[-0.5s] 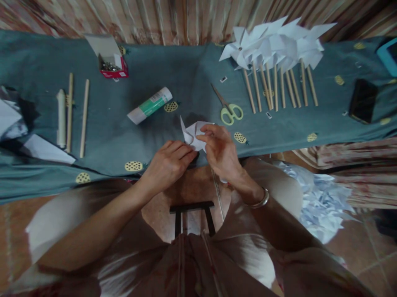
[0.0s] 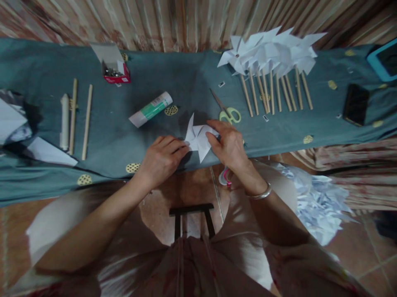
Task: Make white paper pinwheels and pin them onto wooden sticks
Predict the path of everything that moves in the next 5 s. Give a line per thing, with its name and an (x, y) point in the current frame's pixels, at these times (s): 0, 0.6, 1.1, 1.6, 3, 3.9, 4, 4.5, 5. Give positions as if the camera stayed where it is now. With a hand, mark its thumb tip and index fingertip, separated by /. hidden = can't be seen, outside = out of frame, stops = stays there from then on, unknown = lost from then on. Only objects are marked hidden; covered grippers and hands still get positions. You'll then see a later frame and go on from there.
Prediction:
left hand: (185, 153)/(190, 151) (198, 164)/(199, 156) (186, 150)/(189, 145) (189, 149)/(190, 144) (194, 155)/(196, 155) (194, 158)/(199, 157) (195, 159)/(201, 155) (197, 159)/(203, 158) (197, 159)/(204, 157)
right hand: (209, 133)/(205, 123) (210, 136)/(208, 131) (213, 136)/(210, 134) (214, 137)/(210, 134) (222, 145)/(212, 138) (207, 149)/(205, 148) (206, 148)/(203, 148) (206, 149)/(204, 147) (207, 146)/(204, 148)

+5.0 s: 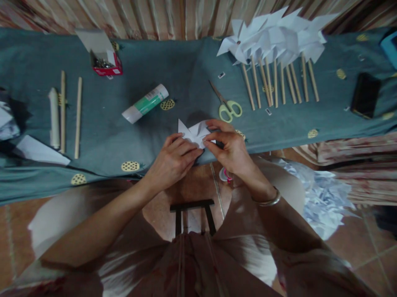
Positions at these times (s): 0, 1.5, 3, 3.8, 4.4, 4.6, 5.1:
right hand: (206, 142)/(202, 145) (204, 147)/(196, 146) (203, 146)/(197, 143) (203, 146)/(195, 144) (202, 148)/(192, 141) (204, 147)/(191, 142) (204, 148)/(189, 139)

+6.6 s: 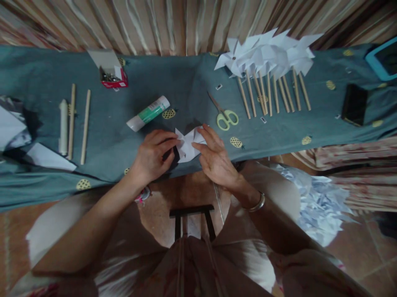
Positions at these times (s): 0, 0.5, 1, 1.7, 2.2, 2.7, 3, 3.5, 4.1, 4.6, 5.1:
white folded paper pinwheel: (188, 144) (193, 143) (193, 143) (190, 140) (184, 134) (184, 127) (186, 124) (184, 128) (184, 129) (181, 121) (178, 117)
left hand: (176, 150)/(184, 145) (180, 148)/(185, 148) (179, 147)/(186, 139) (190, 139)/(185, 120) (183, 134)/(180, 127) (180, 127)/(179, 128) (182, 125)/(181, 121) (183, 128)/(180, 123) (183, 126)/(180, 124) (179, 117)/(177, 118) (177, 115)/(177, 115)
right hand: (204, 152)/(189, 148) (207, 143)/(197, 130) (209, 144)/(201, 143) (201, 134)/(195, 118) (198, 128)/(191, 113) (190, 125)/(192, 107) (191, 121)/(195, 106) (191, 125)/(192, 111) (188, 126)/(190, 113) (194, 120)/(200, 101) (188, 138)/(183, 136)

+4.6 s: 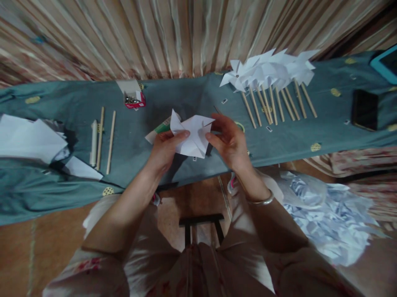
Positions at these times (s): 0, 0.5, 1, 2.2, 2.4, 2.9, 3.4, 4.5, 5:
left hand: (191, 132)/(189, 132) (190, 130)/(189, 130) (193, 135)/(191, 135) (196, 139)/(194, 136) (197, 139)/(195, 136) (196, 139)/(195, 135) (196, 139)/(194, 136) (195, 137)/(193, 135) (190, 133)/(187, 131)
right hand: (205, 135)/(210, 117) (199, 150)/(195, 148) (197, 146)/(197, 148) (200, 143)/(201, 146) (199, 143)/(201, 146) (199, 143)/(201, 146) (200, 143)/(201, 147) (199, 143)/(200, 146) (210, 138)/(210, 142)

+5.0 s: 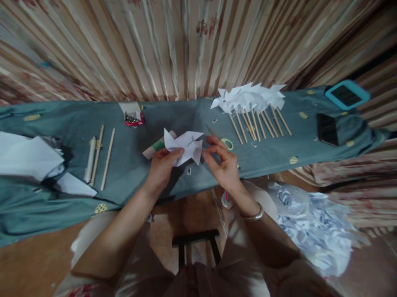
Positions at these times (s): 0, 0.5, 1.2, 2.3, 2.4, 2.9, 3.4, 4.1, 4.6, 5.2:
white folded paper pinwheel: (185, 148) (180, 149) (174, 156) (188, 166) stops
left hand: (186, 150)/(183, 147) (182, 152)/(177, 150) (176, 158)/(172, 156) (190, 168)/(188, 167) (191, 168)/(188, 167) (192, 165)/(190, 165) stops
right hand: (203, 154)/(203, 157) (200, 150)/(197, 150) (200, 147)/(194, 142) (196, 166)/(194, 166) (195, 166)/(193, 166) stops

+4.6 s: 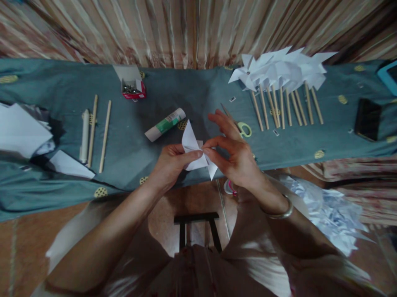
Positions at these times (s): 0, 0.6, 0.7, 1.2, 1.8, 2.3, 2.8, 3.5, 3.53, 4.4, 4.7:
white folded paper pinwheel: (200, 152) (200, 152) (200, 151) (201, 151) (194, 138) (198, 140) (200, 139) (200, 137) (200, 137) (197, 132) (184, 130)
left hand: (206, 153)/(203, 153) (209, 152)/(204, 153) (209, 152)/(204, 152) (204, 151)/(201, 151) (196, 140)/(194, 138) (200, 142)/(197, 142) (202, 141)/(198, 142) (202, 138)/(199, 139) (202, 138)/(199, 139) (199, 135)/(195, 135) (185, 131)/(183, 130)
right hand: (207, 151)/(202, 155) (207, 151)/(203, 155) (207, 151)/(203, 155) (209, 147)/(205, 145) (213, 133)/(212, 124) (202, 139)/(206, 127) (200, 139)/(210, 123) (200, 137)/(209, 122) (200, 137)/(209, 122) (198, 128)/(206, 118) (208, 110)/(207, 107)

